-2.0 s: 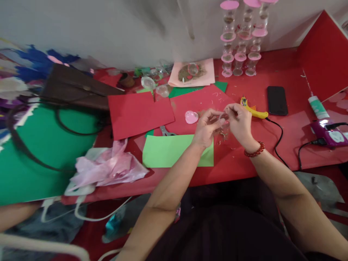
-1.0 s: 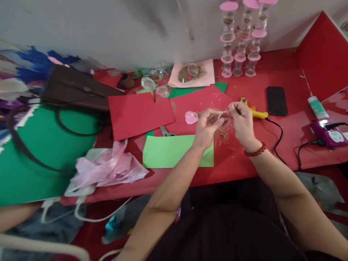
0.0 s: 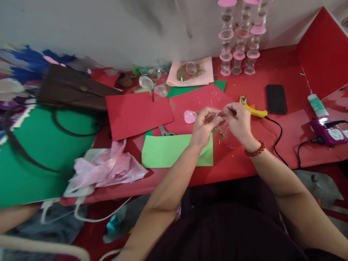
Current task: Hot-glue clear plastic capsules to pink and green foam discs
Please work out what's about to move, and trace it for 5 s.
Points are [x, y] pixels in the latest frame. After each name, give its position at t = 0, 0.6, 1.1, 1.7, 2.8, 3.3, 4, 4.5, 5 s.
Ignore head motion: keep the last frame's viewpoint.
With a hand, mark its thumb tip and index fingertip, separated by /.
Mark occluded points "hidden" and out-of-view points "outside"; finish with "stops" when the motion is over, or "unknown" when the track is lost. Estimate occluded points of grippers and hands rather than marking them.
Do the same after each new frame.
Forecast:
small clear plastic capsule cup: [219, 117] [220, 117] [217, 116] [220, 116] [220, 119] [221, 121] [212, 111] [214, 118] [215, 118]
left hand: [224, 116]/[218, 114] [226, 118]/[221, 115] [215, 110]/[215, 106] [218, 111]/[218, 110] [222, 117]/[216, 115] [224, 119]/[219, 116] [210, 106]/[210, 100] [219, 112]/[220, 115] [217, 110]/[219, 112]
right hand: [225, 109]/[225, 114] [225, 104]/[228, 114] [230, 97]/[232, 110] [220, 109]/[223, 114] [223, 110]/[221, 115] [228, 109]/[225, 114] [215, 111]/[222, 115] [216, 121]/[221, 122] [217, 119]/[224, 120]

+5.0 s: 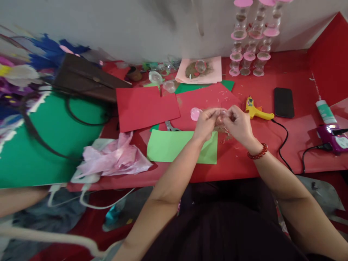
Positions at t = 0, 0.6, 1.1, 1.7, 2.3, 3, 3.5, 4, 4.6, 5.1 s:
small clear plastic capsule cup: [221, 117] [224, 116] [225, 116] [223, 113] [230, 118] [223, 119] [221, 122] [220, 122] [223, 120] [225, 118]
left hand: [224, 109]/[226, 112] [225, 111]/[227, 107] [224, 112]/[227, 106] [220, 106]/[226, 107] [230, 113]/[225, 111] [223, 109]/[219, 118] [221, 111]/[218, 121] unknown
right hand: [223, 118]/[230, 120] [227, 115]/[234, 118] [229, 114]/[236, 118] [228, 106]/[230, 108] [233, 107]/[232, 107] [225, 115]/[221, 116] [224, 117]/[219, 119] [224, 116]/[219, 118] [226, 114]/[220, 117] [229, 112]/[223, 114]

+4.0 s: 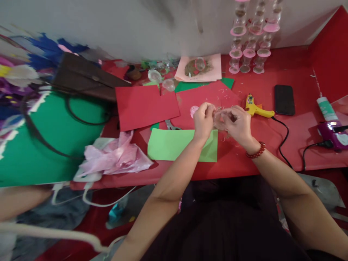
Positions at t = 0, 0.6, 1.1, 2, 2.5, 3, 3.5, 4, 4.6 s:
small clear plastic capsule cup: [220, 120] [223, 118] [225, 116] [220, 119] [236, 106] [230, 111] [223, 116] [189, 149] [202, 114]
right hand: [224, 114]/[219, 116] [226, 112]/[220, 115] [229, 110]/[223, 111] [226, 115]/[219, 115] [238, 101]/[233, 101] unknown

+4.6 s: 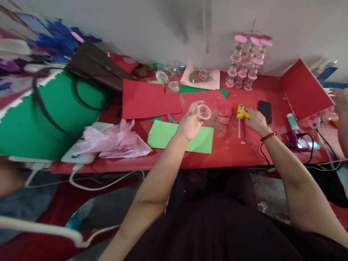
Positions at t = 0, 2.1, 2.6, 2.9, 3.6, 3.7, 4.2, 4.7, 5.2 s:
small clear plastic capsule cup: [203, 112] [233, 136] [210, 110] [210, 109] [215, 111] stops
yellow hot glue gun: [243, 113] hidden [239, 101] [236, 104] [233, 107] stops
left hand: [200, 102]/[204, 106] [241, 113]/[241, 130] [206, 102]/[210, 102] [207, 107]/[210, 102] [214, 107]/[213, 107] stops

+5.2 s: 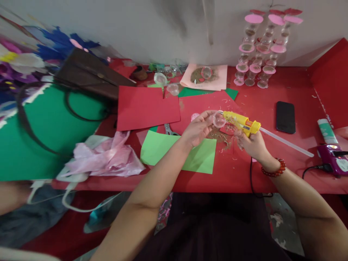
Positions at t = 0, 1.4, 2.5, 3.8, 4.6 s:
left hand: [216, 117]/[216, 114] [216, 117]/[216, 113] [216, 118]/[217, 114] [213, 116]/[216, 112] [208, 113]/[211, 111]
right hand: [232, 130]/[238, 137] [235, 128]/[235, 137] [233, 127]/[236, 135] [233, 127]/[233, 133] [233, 126]/[230, 130]

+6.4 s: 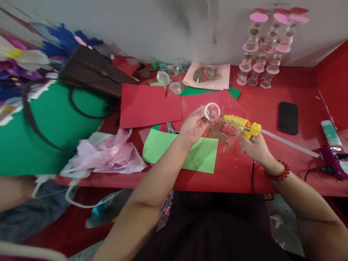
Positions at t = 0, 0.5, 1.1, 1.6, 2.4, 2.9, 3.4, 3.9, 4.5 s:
small clear plastic capsule cup: [212, 112] [212, 112] [213, 112] [215, 114] [219, 117] [220, 117] [221, 118] stops
yellow hot glue gun: [242, 125] [239, 128] [238, 129] [239, 131] [242, 128] [246, 124] [248, 122] stops
left hand: [206, 106]/[207, 104] [206, 108]/[208, 105] [208, 109]/[210, 106] [210, 109]/[213, 108] [216, 111]/[217, 113] [217, 113]/[218, 111] [218, 115]/[218, 111] stops
right hand: [232, 130]/[233, 138] [229, 134]/[226, 134] [227, 137]/[227, 138] [228, 138]/[227, 138] [230, 135]/[229, 138] [240, 129]/[237, 140] [244, 127]/[239, 138] [243, 125]/[240, 135] [246, 124]/[246, 138]

